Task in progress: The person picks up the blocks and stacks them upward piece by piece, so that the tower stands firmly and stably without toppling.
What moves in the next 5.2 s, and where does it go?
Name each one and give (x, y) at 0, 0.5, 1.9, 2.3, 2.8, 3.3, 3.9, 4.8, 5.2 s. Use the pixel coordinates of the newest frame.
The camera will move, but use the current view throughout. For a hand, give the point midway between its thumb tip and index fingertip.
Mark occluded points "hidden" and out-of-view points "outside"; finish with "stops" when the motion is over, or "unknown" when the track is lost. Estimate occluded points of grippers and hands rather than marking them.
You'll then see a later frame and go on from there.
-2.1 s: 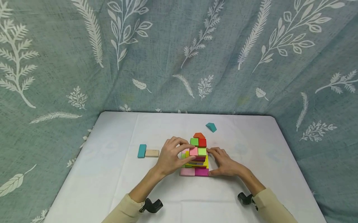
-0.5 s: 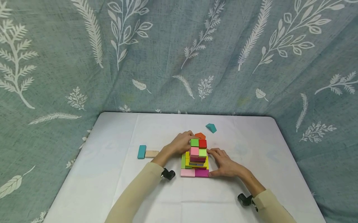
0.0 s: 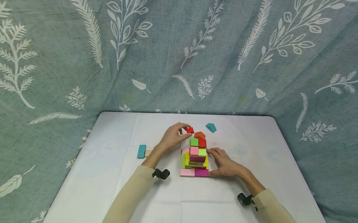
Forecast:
red square block: (190, 131) (203, 149) (202, 151) stops
plain wooden rectangular block: (148, 153) (148, 153) (148, 153) (148, 153) (148, 153) (155, 151) (193, 137) (198, 142) (198, 141)
left hand: (185, 131) (199, 149) (200, 152) (185, 143) (153, 150) (150, 150) (187, 138) (193, 140) (161, 137)

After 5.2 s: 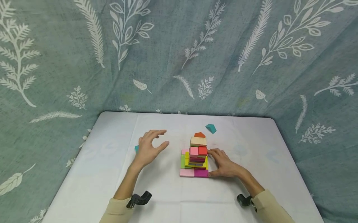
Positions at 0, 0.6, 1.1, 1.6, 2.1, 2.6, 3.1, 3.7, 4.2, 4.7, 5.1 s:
pink square block: (194, 151) (194, 151) (194, 151) (202, 152) (200, 152) (200, 152) (200, 152) (200, 152) (197, 151) stops
teal rectangular block: (137, 149) (138, 150) (159, 145) (191, 150) (188, 149) (181, 146) (164, 154) (161, 155) stops
left hand: (161, 137) (131, 148) (148, 147) (179, 153) (177, 152) (170, 149) (155, 155) (185, 153) (191, 154) (189, 155) (187, 140)

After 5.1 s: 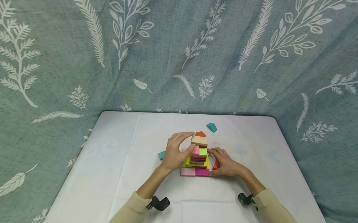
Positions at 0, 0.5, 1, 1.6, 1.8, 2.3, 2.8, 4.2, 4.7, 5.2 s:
red square block: (216, 165) (216, 165) (216, 165) (216, 165) (216, 165) (217, 165) (215, 149) (203, 150) stops
left hand: (188, 140) (188, 138) (178, 155) (179, 160) (179, 160) unknown
right hand: (200, 161) (200, 161) (200, 161) (202, 159) (207, 161) (208, 165) (209, 151) (199, 153) (201, 150) (199, 162)

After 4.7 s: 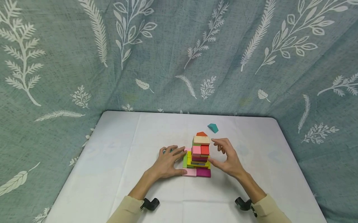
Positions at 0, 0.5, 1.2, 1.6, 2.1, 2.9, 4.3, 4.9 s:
teal rectangular block: (164, 152) (164, 152) (165, 153) (184, 147) (200, 150) stops
right hand: (203, 150) (201, 163) (200, 163) (201, 163) (201, 163) (201, 163) (202, 158) (196, 135)

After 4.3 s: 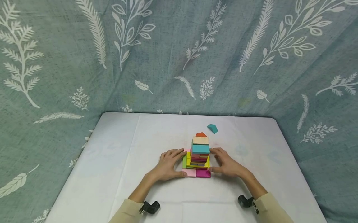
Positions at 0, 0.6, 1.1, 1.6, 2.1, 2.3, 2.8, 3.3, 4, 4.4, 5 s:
teal triangular block: (213, 128) (213, 128) (213, 128) (213, 128) (213, 128) (213, 128) (213, 128) (212, 127) (202, 136) (199, 149) (200, 149)
right hand: (201, 158) (195, 136) (197, 129) (195, 137) (195, 139) (195, 138) (207, 124) (204, 125) (198, 135) (194, 150) (193, 150)

